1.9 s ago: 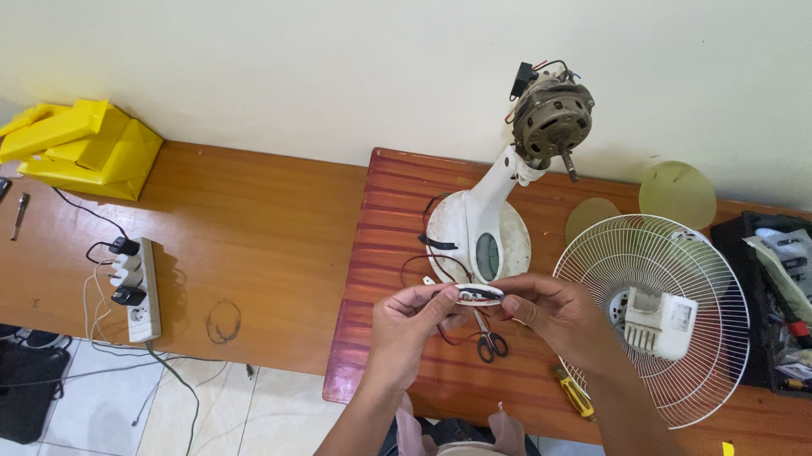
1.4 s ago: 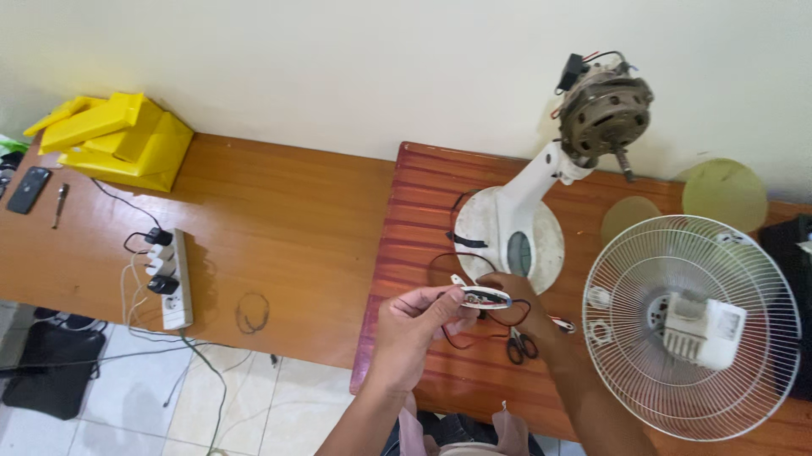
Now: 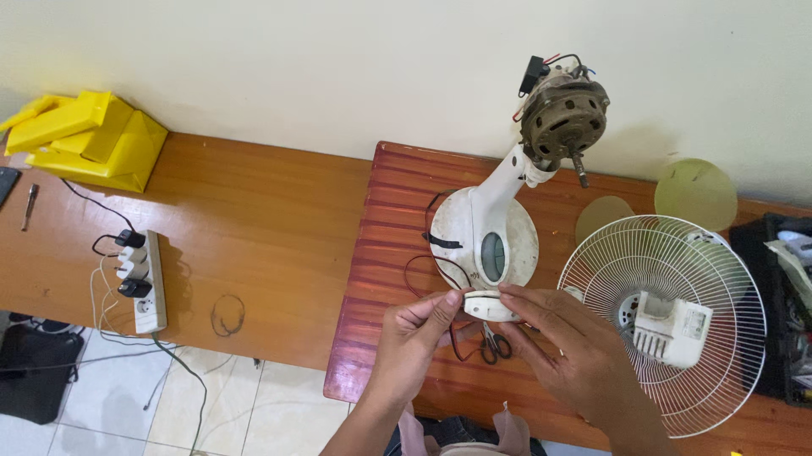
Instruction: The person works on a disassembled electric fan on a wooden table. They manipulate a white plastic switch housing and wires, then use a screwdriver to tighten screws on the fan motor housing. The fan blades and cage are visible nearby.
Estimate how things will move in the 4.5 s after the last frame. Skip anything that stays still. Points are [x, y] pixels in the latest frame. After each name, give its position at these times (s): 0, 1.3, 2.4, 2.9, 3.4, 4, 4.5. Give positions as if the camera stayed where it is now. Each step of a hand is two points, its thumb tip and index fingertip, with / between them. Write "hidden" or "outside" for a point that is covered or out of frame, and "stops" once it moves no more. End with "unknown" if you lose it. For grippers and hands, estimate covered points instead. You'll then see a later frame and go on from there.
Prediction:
white inline switch housing with red-black cord: [490, 305] [482, 298] [484, 301] [490, 313] [495, 331] [492, 347] [495, 347]
left hand: [452, 295]/[474, 294] [447, 293]/[472, 289] [452, 302]/[471, 289] [459, 325]/[466, 293] [460, 343]/[471, 314] [456, 344]/[466, 322] [471, 362]/[465, 327]
right hand: [500, 332]/[505, 292] [495, 325]/[497, 288] [498, 331]/[503, 291] [512, 341]/[515, 298] [517, 352]/[520, 311] [521, 363]/[534, 326] [541, 347]/[542, 323]

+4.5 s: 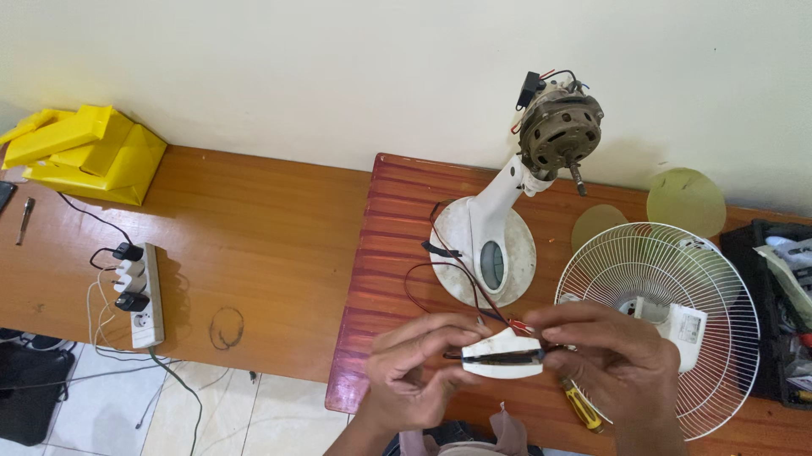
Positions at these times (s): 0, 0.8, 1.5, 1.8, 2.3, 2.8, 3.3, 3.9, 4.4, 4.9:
white inline switch housing with red-black cord: [502, 356] [516, 327] [515, 340] [514, 342] [519, 338] [523, 347] [514, 351] [522, 348] [528, 332] [518, 341]
left hand: [480, 371]/[474, 336] [500, 349]/[486, 309] [509, 369]/[488, 323] [514, 376]/[486, 330] [516, 367]/[493, 325] [520, 378]/[494, 333] [535, 381]/[484, 318] [539, 387]/[510, 327] [518, 358]/[512, 320] [476, 339]/[500, 327]
right hand: [546, 355]/[547, 332] [556, 355]/[558, 305] [534, 358]/[533, 339] [530, 362]/[534, 334] [557, 345]/[530, 343] [544, 365]/[547, 331] [530, 347]/[521, 321] [540, 348]/[528, 315] [545, 338]/[538, 288] [538, 336]/[542, 316]

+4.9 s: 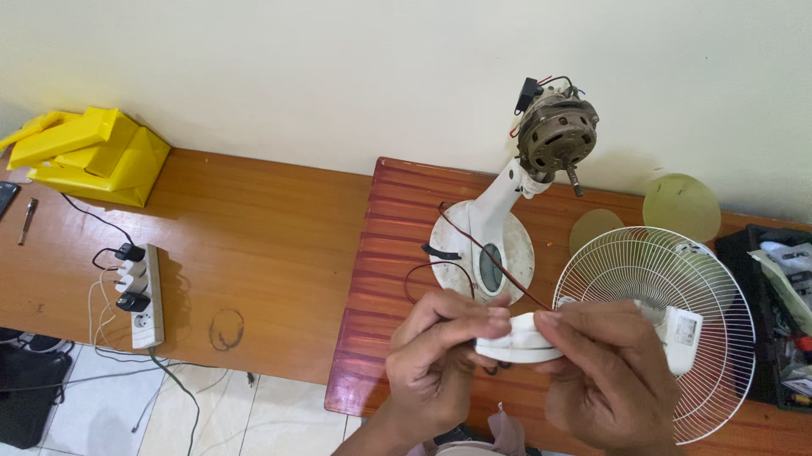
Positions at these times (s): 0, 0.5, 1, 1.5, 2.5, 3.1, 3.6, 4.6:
white inline switch housing with red-black cord: [518, 341] [514, 315] [513, 320] [503, 321] [508, 325] [509, 330] [514, 335] [508, 371]
left hand: [477, 339]/[501, 327] [492, 332]/[484, 274] [479, 328]/[508, 296] [478, 341]/[482, 293] [483, 340]/[485, 292] [478, 334]/[480, 300] [475, 346]/[482, 312] [467, 368]/[490, 331]
right hand: [537, 337]/[542, 317] [534, 323]/[525, 282] [530, 319]/[506, 293] [515, 351]/[517, 287] [544, 343]/[552, 314] [534, 348]/[542, 331] [534, 348]/[539, 336] [535, 371]/[546, 341]

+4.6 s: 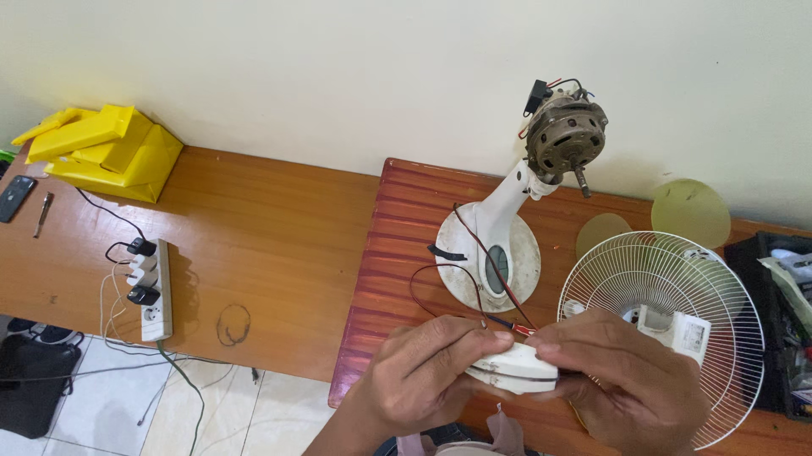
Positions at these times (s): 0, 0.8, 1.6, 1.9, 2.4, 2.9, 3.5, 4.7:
white inline switch housing with red-black cord: [514, 369] [516, 372] [506, 363] [489, 362] [472, 369] [465, 387] [470, 396] [469, 333]
left hand: [473, 365]/[497, 328] [498, 376]/[501, 336] [484, 373]/[488, 347] [464, 360]/[467, 373] [472, 393]/[461, 335] [467, 418]/[457, 382] [431, 404]/[452, 394] [450, 365]/[440, 306]
right hand: [541, 369]/[552, 339] [544, 374]/[555, 338] [534, 373]/[516, 323] [515, 385]/[506, 337] [499, 379]/[497, 354] [492, 380]/[497, 367] [490, 375]/[503, 372] [493, 347]/[488, 321]

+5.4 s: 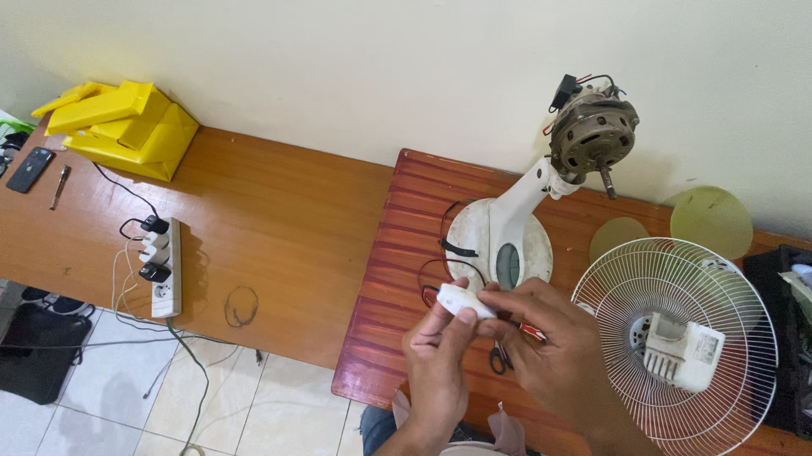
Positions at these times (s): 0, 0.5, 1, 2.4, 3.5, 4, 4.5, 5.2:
white inline switch housing with red-black cord: [464, 301] [446, 288] [471, 316] [525, 279] [512, 283] [480, 274] [473, 258] [485, 254]
screwdriver with red and white handle: [532, 332] [532, 332] [532, 332] [532, 332] hidden [515, 320] [554, 300] [562, 286]
left hand: [466, 313]/[468, 283] [450, 291]/[451, 272] [475, 320]/[473, 299] [534, 297]/[528, 265] [522, 296]/[515, 265] [487, 291]/[488, 264] [482, 271]/[472, 237] [503, 269]/[488, 234]
right hand: [487, 330]/[484, 291] [527, 294]/[526, 285] [522, 314]/[524, 310] [546, 280]/[548, 273] [527, 295]/[534, 282] [526, 331]/[518, 307] [565, 326]/[572, 307] [566, 313]/[564, 288]

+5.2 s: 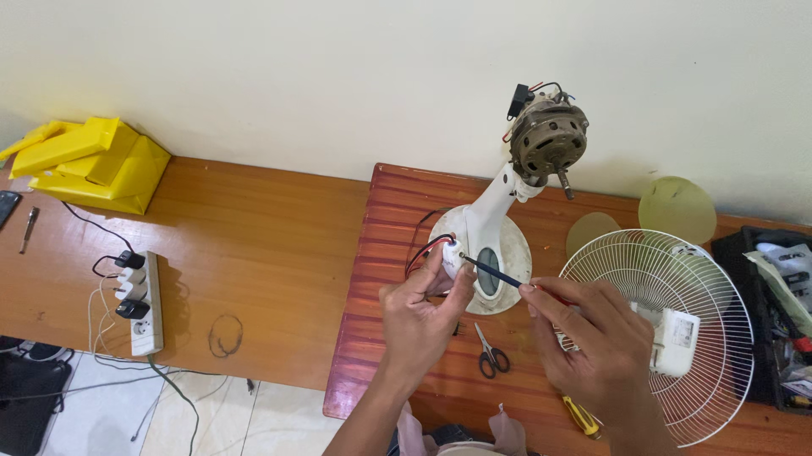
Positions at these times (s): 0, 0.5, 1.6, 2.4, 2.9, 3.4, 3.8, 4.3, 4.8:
white inline switch housing with red-black cord: [453, 258] [497, 238] [536, 233] [510, 225] [495, 223] [492, 222] [492, 222] [487, 232] [452, 217]
screwdriver with red and white handle: [515, 282] [577, 275] [628, 269] [576, 258] [566, 263] [564, 266] [565, 264] [546, 275] [550, 295]
left hand: [470, 272]/[454, 240] [504, 246]/[491, 213] [545, 239]/[533, 210] [519, 230]/[508, 201] [505, 229]/[498, 198] [502, 227]/[494, 205] [504, 232]/[493, 198] [495, 235]/[487, 203] [466, 220]/[454, 192]
right hand: [532, 309]/[526, 285] [565, 293]/[589, 262] [614, 284]/[638, 244] [583, 254]/[572, 253] [565, 273]/[567, 258] [553, 282]/[569, 251] [556, 282]/[569, 254] [562, 289]/[549, 274] [563, 286]/[542, 298]

